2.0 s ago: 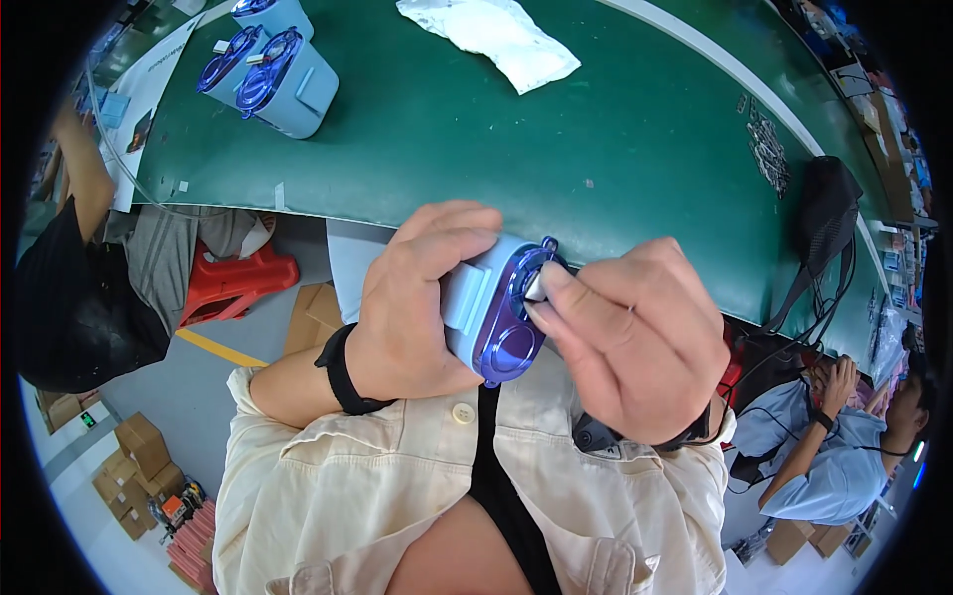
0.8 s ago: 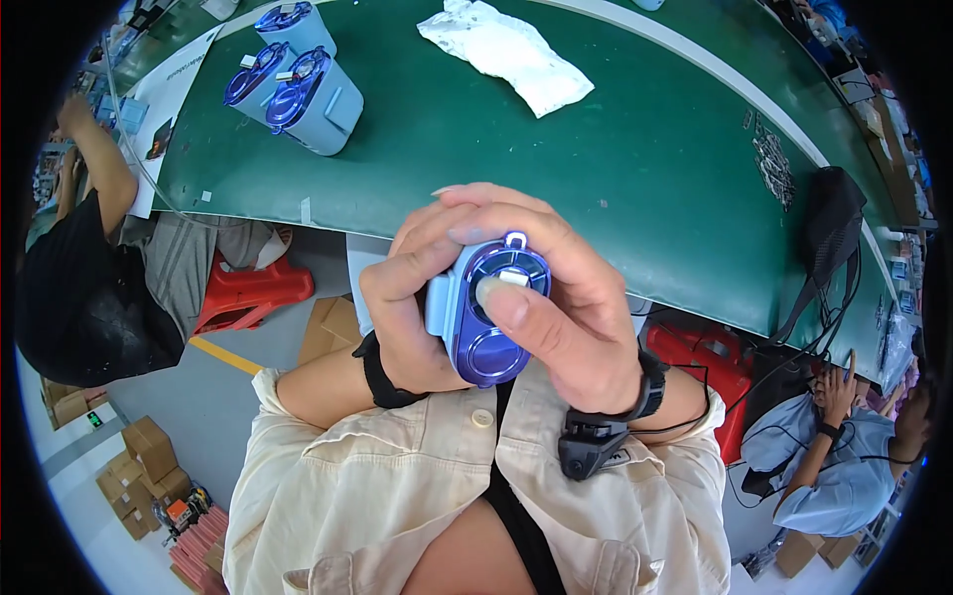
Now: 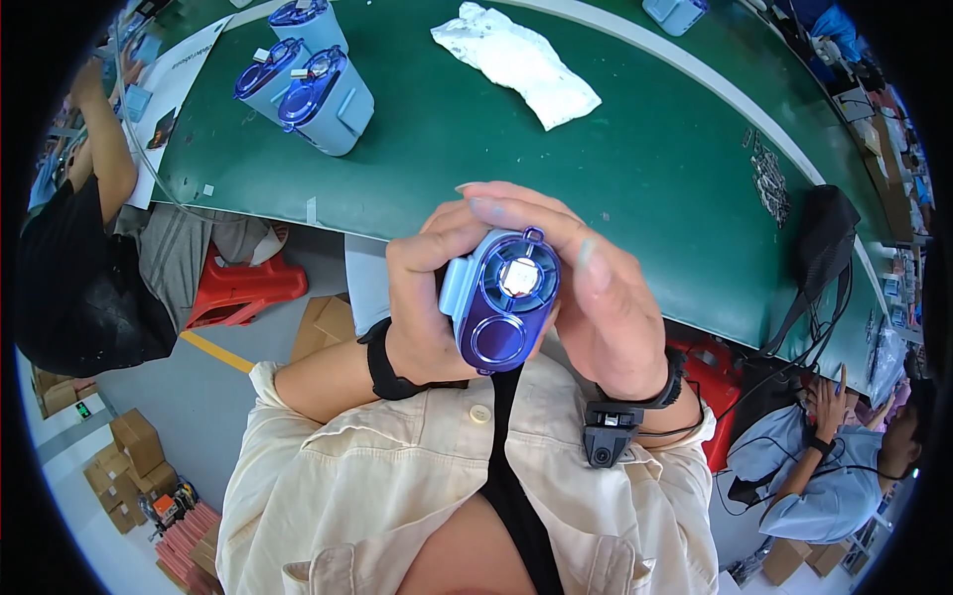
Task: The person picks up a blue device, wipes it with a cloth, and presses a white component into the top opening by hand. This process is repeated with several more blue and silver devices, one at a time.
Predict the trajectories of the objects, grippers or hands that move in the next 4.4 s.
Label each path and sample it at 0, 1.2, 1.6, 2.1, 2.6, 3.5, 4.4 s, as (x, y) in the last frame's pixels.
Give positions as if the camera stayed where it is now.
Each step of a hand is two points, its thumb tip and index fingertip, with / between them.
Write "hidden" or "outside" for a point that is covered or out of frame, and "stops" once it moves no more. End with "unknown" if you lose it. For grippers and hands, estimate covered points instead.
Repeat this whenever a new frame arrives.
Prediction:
light blue device with purple top: (500, 300) (716, 22) (690, 6) (690, 6) (690, 6) (690, 6) hidden
light blue device with purple top: (329, 103) (327, 97) (343, 154) (429, 210) (445, 216) (428, 209) (468, 223)
left hand: (547, 320)/(476, 239) (378, 125)/(318, 90) (417, 178)/(320, 129) (494, 241)/(404, 172) (502, 244)/(419, 176) (484, 234)/(410, 177) (543, 279)/(453, 148)
right hand: (557, 273)/(484, 211) outside (412, 119)/(408, 84) (492, 195)/(506, 171) (526, 192)/(531, 171) (528, 220)/(515, 163) (510, 209)/(488, 126)

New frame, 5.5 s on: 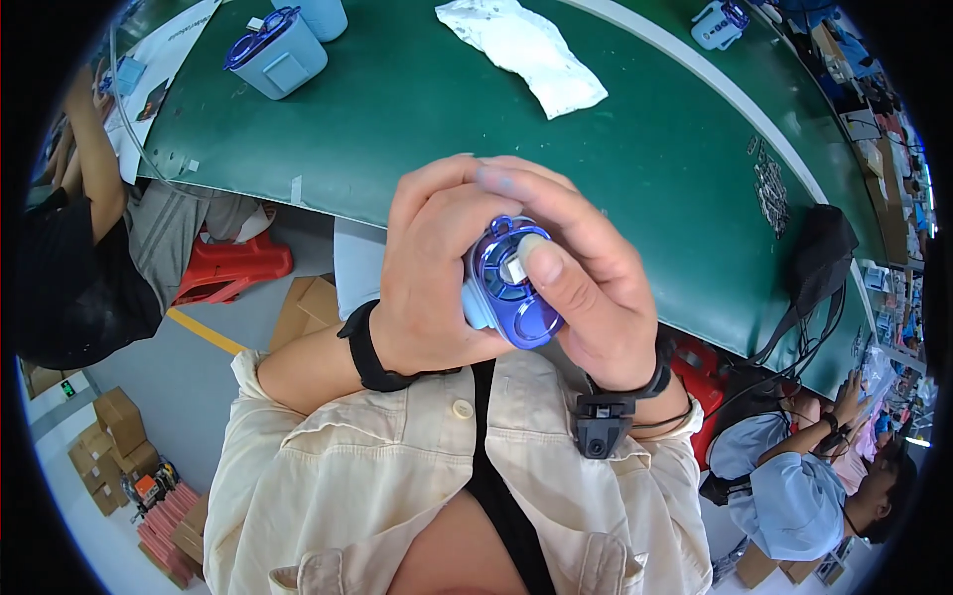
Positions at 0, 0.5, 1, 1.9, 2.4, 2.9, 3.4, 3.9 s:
light blue device with purple top: (514, 283) (500, 257) (506, 261) (520, 272) (522, 282) (522, 296) (525, 298) (514, 304)
left hand: (544, 285)/(521, 202) (531, 252)/(494, 183) (540, 269)/(493, 181) (546, 299)/(531, 197) (543, 329)/(536, 206) (543, 349)/(546, 224) (543, 349)/(552, 227) (546, 365)/(549, 223)
right hand: (526, 271)/(511, 183) (521, 277)/(535, 242) (542, 256)/(555, 198) (540, 219)/(477, 160) (528, 249)/(494, 172) (547, 268)/(500, 182) (535, 280)/(504, 183) (583, 290)/(535, 189)

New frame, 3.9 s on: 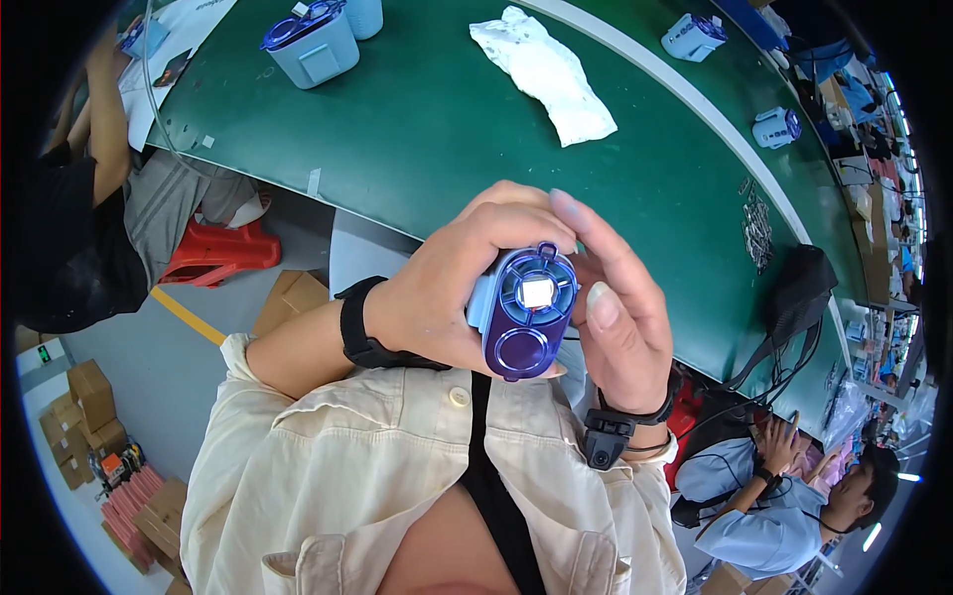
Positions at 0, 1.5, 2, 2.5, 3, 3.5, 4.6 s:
light blue device with purple top: (524, 309) (528, 304) (536, 308) (540, 315) (539, 315) (543, 301) (638, 153)
left hand: (545, 370)/(566, 239) (545, 335)/(566, 235) (549, 343)/(572, 238) (549, 353)/(583, 256) (545, 350)/(576, 250) (550, 329)/(575, 236) (627, 218)/(628, 78)
right hand: (591, 301)/(553, 207) (576, 312)/(577, 274) (576, 302)/(586, 259) (577, 326)/(578, 293) (579, 329)/(588, 289) (580, 304)/(586, 272) (614, 185)/(659, 96)

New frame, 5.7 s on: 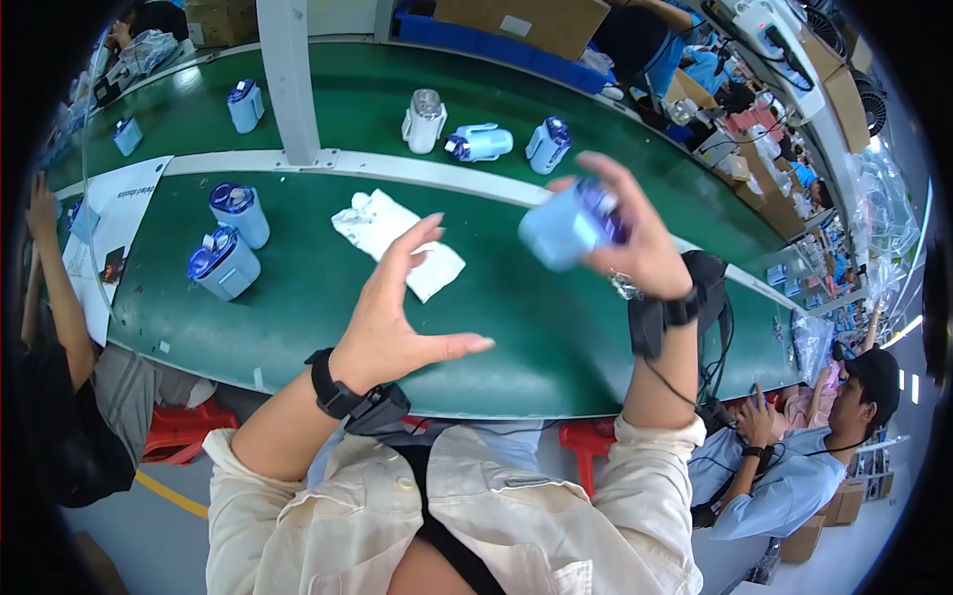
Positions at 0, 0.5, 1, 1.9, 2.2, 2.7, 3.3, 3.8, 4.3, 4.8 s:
light blue device with purple top: (573, 225) (440, 398) (462, 415) (472, 415) (470, 429) (467, 430) (472, 425) (474, 416) (469, 418) (451, 415)
left hand: (468, 338)/(432, 219) (465, 443)/(421, 343) (481, 465)/(447, 389) (479, 424)/(455, 379) (485, 442)/(455, 394) (485, 450)/(451, 393) (480, 441)/(465, 389) (478, 429)/(469, 377) (472, 467)/(467, 380) (438, 470)/(461, 376)
right hand: (587, 253)/(586, 161) (492, 434)/(485, 382) (494, 432)/(495, 411) (470, 470)/(495, 352) (460, 490)/(463, 370) (450, 493)/(454, 379) (471, 470)/(468, 376) (459, 442)/(471, 360) (467, 433)/(467, 364) (477, 409)/(459, 362)

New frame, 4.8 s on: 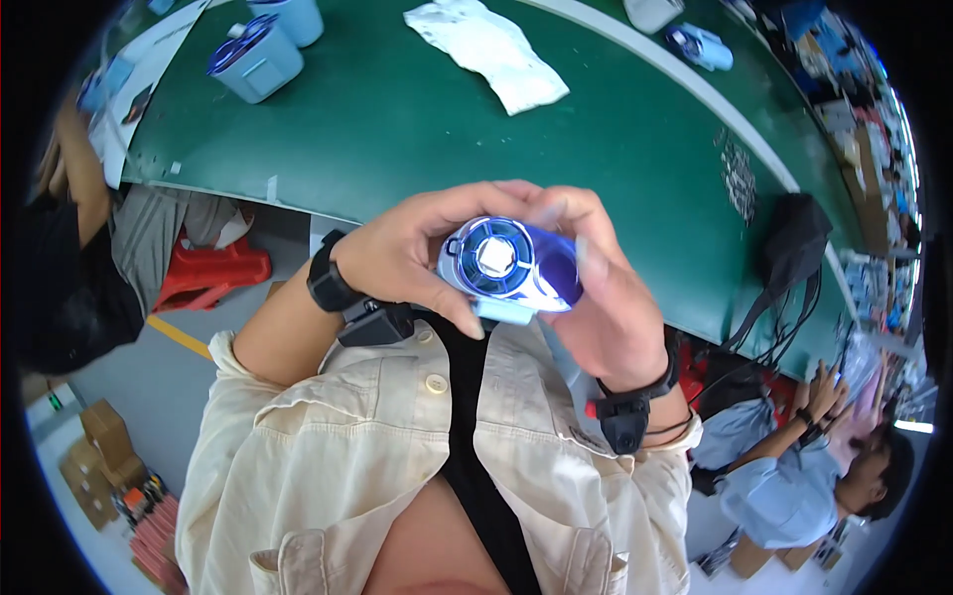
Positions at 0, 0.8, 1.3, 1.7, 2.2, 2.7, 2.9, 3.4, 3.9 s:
light blue device with purple top: (509, 269) (472, 333) (521, 295) outside outside stops
white device with silver top: (652, 12) (652, 12) (652, 12) (652, 12) (697, 42) (528, 239) (518, 270) (533, 303) (520, 307)
left hand: (472, 345)/(534, 223) (398, 384)/(526, 313) (439, 288)/(551, 206) (480, 60)/(519, 76) (479, 77)/(519, 83) (526, 330)/(571, 96) (519, 344)/(549, 114) (519, 362)/(570, 169) (515, 368)/(560, 172)
right hand: (553, 265)/(539, 199) (483, 347)/(476, 242) (500, 354)/(508, 148) outside (693, 46)/(732, 22) (580, 308)/(548, 150) (604, 310)/(605, 217) (564, 300)/(573, 269) (556, 321)/(564, 276)

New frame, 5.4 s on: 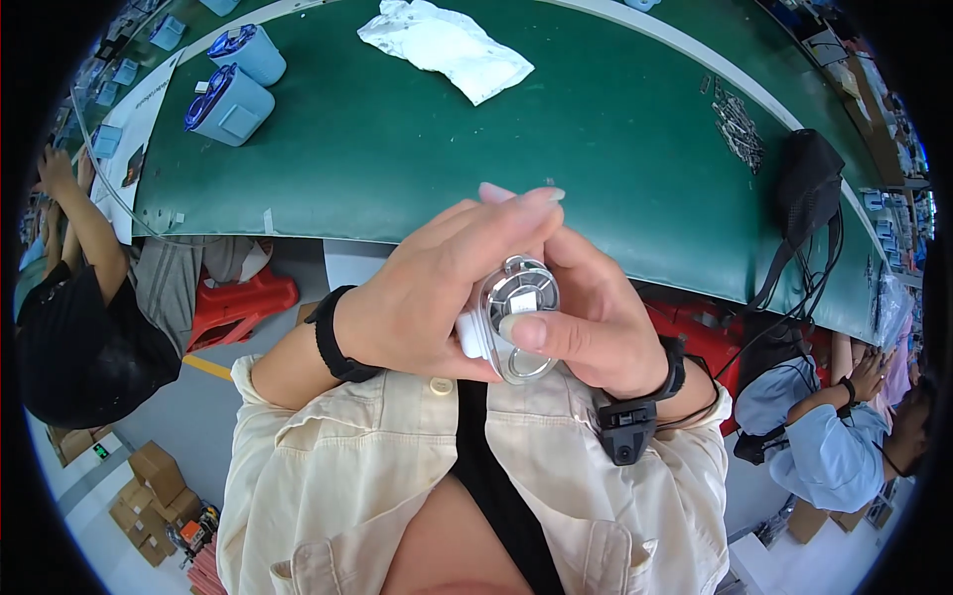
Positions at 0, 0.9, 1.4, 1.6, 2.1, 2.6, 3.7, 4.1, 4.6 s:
white device with silver top: (509, 317) (505, 321) (506, 309) (496, 295) (545, 239) (556, 278) (561, 294) (559, 293) (554, 308)
left hand: (523, 364)/(548, 195) (509, 373)/(544, 192) (513, 372)/(565, 188) (510, 367)/(558, 173) (524, 297)/(544, 131) (476, 276)/(513, 228) (450, 301)/(494, 260) (454, 293)/(500, 251) (460, 311)/(498, 266)
right hand: (516, 341)/(495, 196) (513, 319)/(486, 234) (532, 309)/(495, 207) (561, 327)/(539, 163) (507, 315)/(549, 137) (526, 314)/(529, 185) (527, 332)/(525, 212) (522, 338)/(522, 212) (524, 354)/(509, 232)

